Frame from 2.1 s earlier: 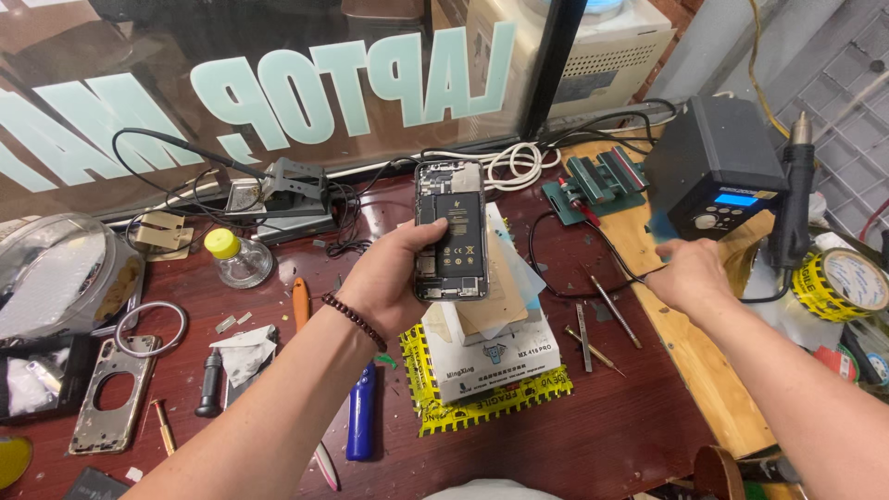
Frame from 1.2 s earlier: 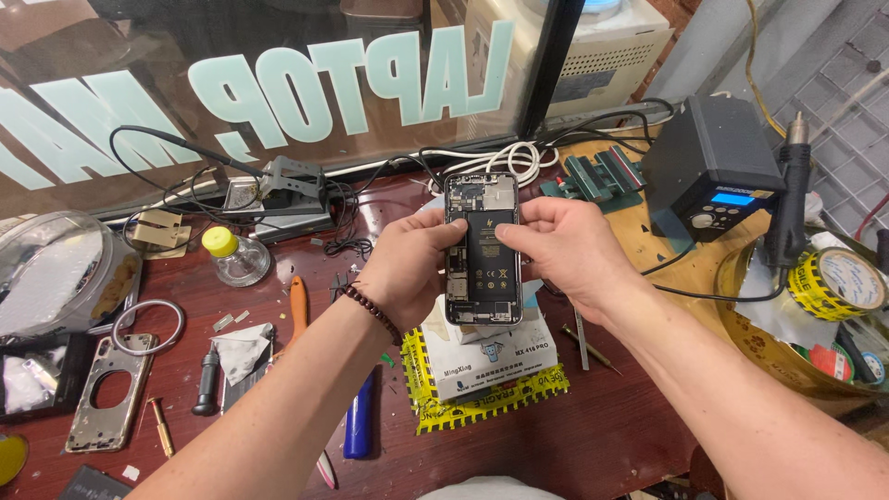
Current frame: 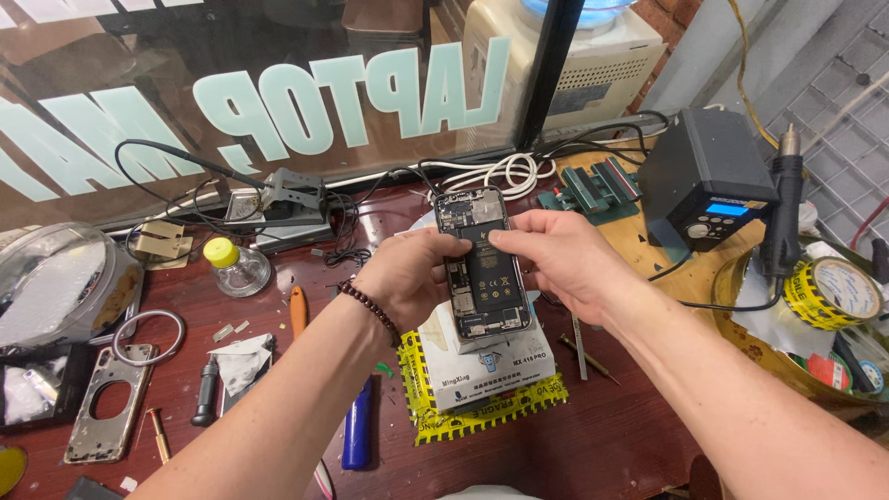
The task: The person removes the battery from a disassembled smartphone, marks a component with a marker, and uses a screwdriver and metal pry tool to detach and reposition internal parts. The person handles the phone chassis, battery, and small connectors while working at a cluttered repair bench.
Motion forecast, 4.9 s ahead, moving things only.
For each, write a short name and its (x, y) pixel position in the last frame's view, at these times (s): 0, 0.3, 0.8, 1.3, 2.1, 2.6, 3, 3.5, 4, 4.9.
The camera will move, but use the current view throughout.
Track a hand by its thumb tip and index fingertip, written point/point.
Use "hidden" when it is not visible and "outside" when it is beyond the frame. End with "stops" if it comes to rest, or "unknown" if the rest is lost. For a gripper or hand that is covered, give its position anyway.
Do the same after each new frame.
opened phone chassis with battery: (482, 262) (482, 267) (481, 266) (471, 245) (480, 235) (468, 225) (469, 222) (470, 239) (468, 271) (468, 276)
left hand: (466, 242)/(467, 234) (473, 234)/(477, 234) (472, 232)/(477, 231) (457, 216)/(467, 220) (477, 271)/(481, 241) (470, 262)/(474, 225) (468, 259)/(469, 222) (468, 271)/(472, 237) (438, 282)/(444, 274) (429, 281)/(422, 276)
right hand: (497, 234)/(497, 240) (495, 233)/(499, 244) (497, 224)/(494, 237) (490, 245)/(485, 255) (497, 252)/(490, 248) (507, 263)/(492, 260) (511, 258)/(492, 255) (511, 275)/(491, 273) (506, 298)/(490, 292) (508, 270)/(507, 264)

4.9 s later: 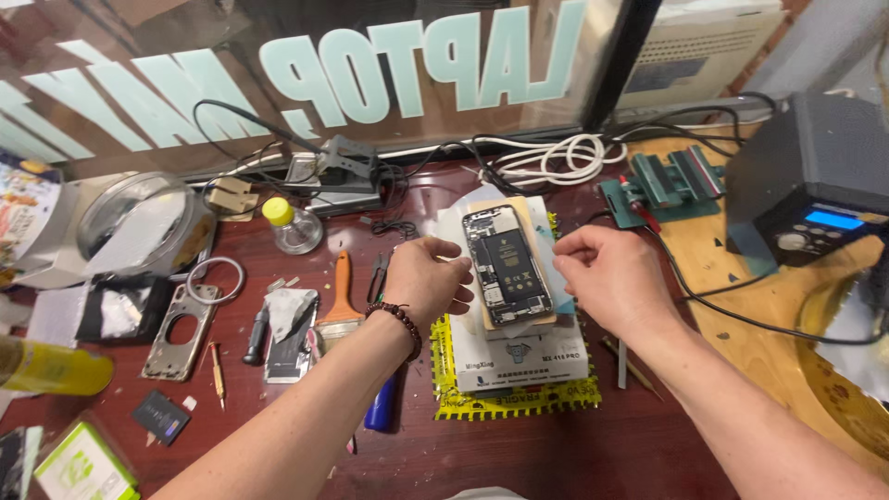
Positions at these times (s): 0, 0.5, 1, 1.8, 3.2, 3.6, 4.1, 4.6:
white marker with black cap: hidden hidden hidden hidden (562, 208) (558, 209) (550, 219) (542, 220)
left hand: (467, 261)/(462, 255) (366, 294)/(356, 290) outside outside (458, 256)/(457, 273) (455, 258)/(459, 262) (474, 266)/(470, 262) (474, 266)/(468, 262)
right hand: (550, 259)/(551, 253) (357, 268)/(353, 259) (134, 300)/(143, 285) (65, 248)/(78, 234) (536, 209)/(529, 209) (527, 214)/(523, 215) (515, 225)/(511, 227) (513, 231)/(503, 228)

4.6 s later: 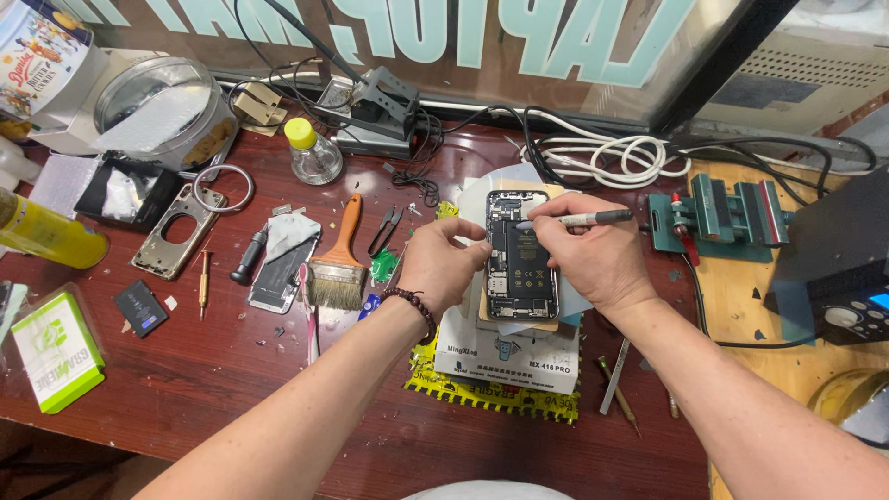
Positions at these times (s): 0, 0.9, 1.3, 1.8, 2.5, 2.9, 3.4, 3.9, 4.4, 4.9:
white marker with black cap: (575, 219) (574, 223) (575, 223) (578, 224) (587, 223) (574, 228) (616, 217) (647, 222) (675, 268) (619, 285)
left hand: (488, 248)/(484, 241) (487, 247)/(485, 239) (487, 248)/(485, 240) (487, 248)/(484, 238) (487, 247)/(483, 239) (487, 248)/(483, 240) (487, 247)/(479, 238) (474, 273)/(468, 257) (551, 289)/(567, 288) (535, 287)/(512, 283)
right hand: (540, 223)/(531, 217) (540, 223)/(531, 221) (540, 221)/(531, 219) (545, 220)/(535, 219) (550, 216)/(540, 218) (539, 227)/(529, 226) (572, 208)/(561, 212) (605, 210)/(605, 218) (601, 239)/(605, 251) (534, 254)/(532, 281)

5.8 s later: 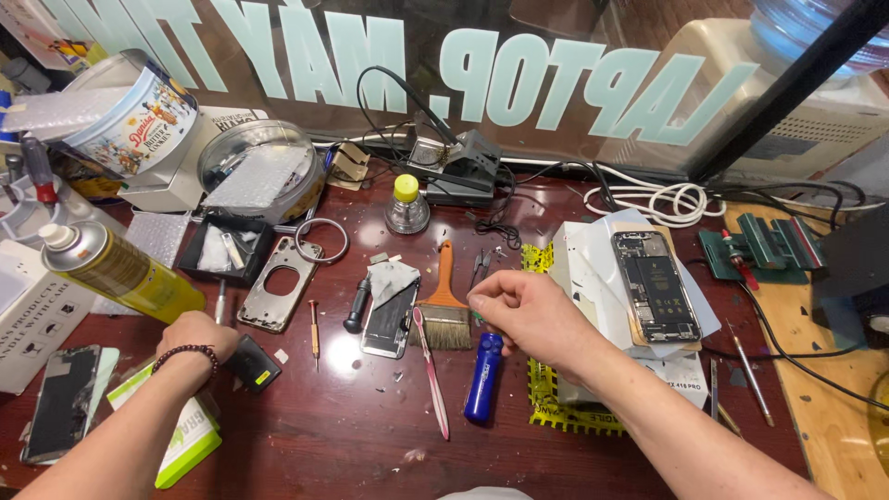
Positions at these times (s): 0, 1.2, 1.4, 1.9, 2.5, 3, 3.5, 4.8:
opened phone chassis with battery: (656, 287) (656, 287) (656, 287) (656, 287) (634, 273) (722, 250) outside outside
white marker with black cap: (219, 308) (221, 328) stops
left hand: (237, 332)/(211, 330) (590, 308)/(584, 305) (588, 307)/(584, 305) (429, 303)/(432, 305) (560, 286)/(555, 299) (580, 245)/(552, 234) (744, 271)/(735, 273) (552, 262)/(541, 268)
right hand: (473, 301)/(470, 308) (650, 294)/(646, 295) (648, 297)/(642, 294) (581, 297)/(572, 303) (600, 299)/(654, 227) (691, 268)/(738, 208) (882, 276)/outside (664, 277)/(661, 264)

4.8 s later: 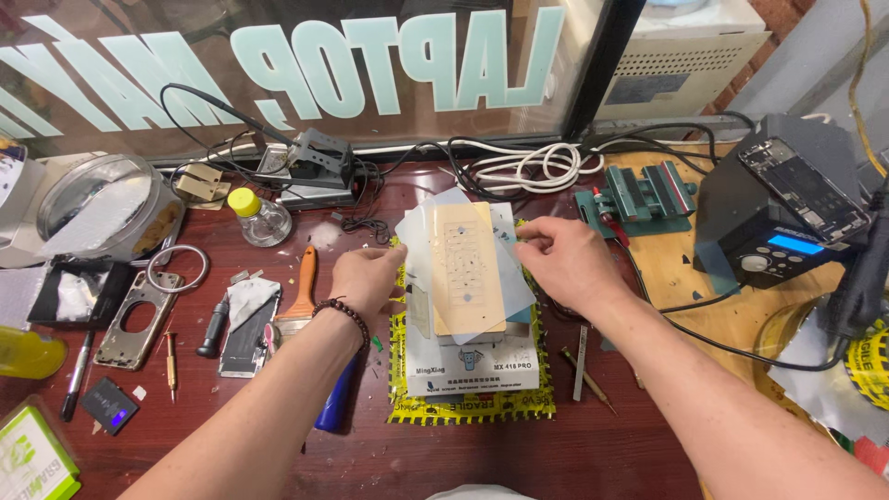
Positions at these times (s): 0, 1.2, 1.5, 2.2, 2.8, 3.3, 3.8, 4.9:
phone display assembly: (249, 336) (249, 336) (238, 335) (265, 319) (305, 254) (452, 259) (470, 280) (470, 280)
translucent plastic sheet: (465, 264) (453, 188) (468, 262) stops
gold precision screwdriver: (172, 365) (172, 365) (172, 365) (172, 365) (172, 365) (172, 365) (172, 365) (179, 342)
white cleaning wipe: (250, 299) (250, 299) (250, 299) (260, 279) (237, 290) stops
left hand: (407, 254)/(403, 260) (391, 228)/(418, 244) (289, 302)/(290, 300) (270, 300)/(267, 307) (318, 248)/(326, 252) (447, 257)/(434, 256) (385, 271)/(378, 269) (206, 352)/(185, 357)
right hand: (519, 251)/(523, 236) (491, 191)/(481, 175) (494, 267)/(505, 234) (480, 224)/(493, 187) (396, 262)/(389, 230) (484, 255)/(486, 244) (517, 228)/(527, 241) (399, 213)/(399, 208)

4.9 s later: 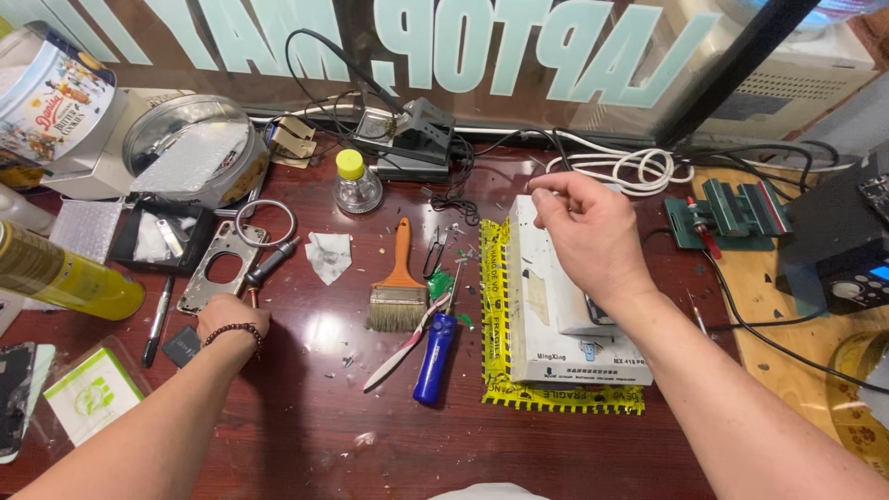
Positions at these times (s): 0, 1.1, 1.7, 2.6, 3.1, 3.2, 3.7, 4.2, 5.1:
dark brass precision screwdriver: hidden (655, 369) (727, 388) (760, 188) (658, 166) (650, 168) (643, 170) (643, 172) (629, 176)
gold precision screwdriver: (256, 299) (324, 286) (359, 301) stops
left hand: (268, 312)/(244, 315) (330, 285)/(308, 286) (470, 227)/(464, 226) (593, 272)/(582, 267) (559, 253)/(539, 213) (559, 254)/(543, 215) stops
right hand: (538, 197)/(533, 192) (664, 391)/(668, 373) (702, 383)/(690, 387) (692, 193)/(700, 180) (609, 185)/(653, 125) (603, 187)/(642, 130) (600, 191)/(635, 133) (599, 193)/(637, 135) (599, 186)/(602, 169)

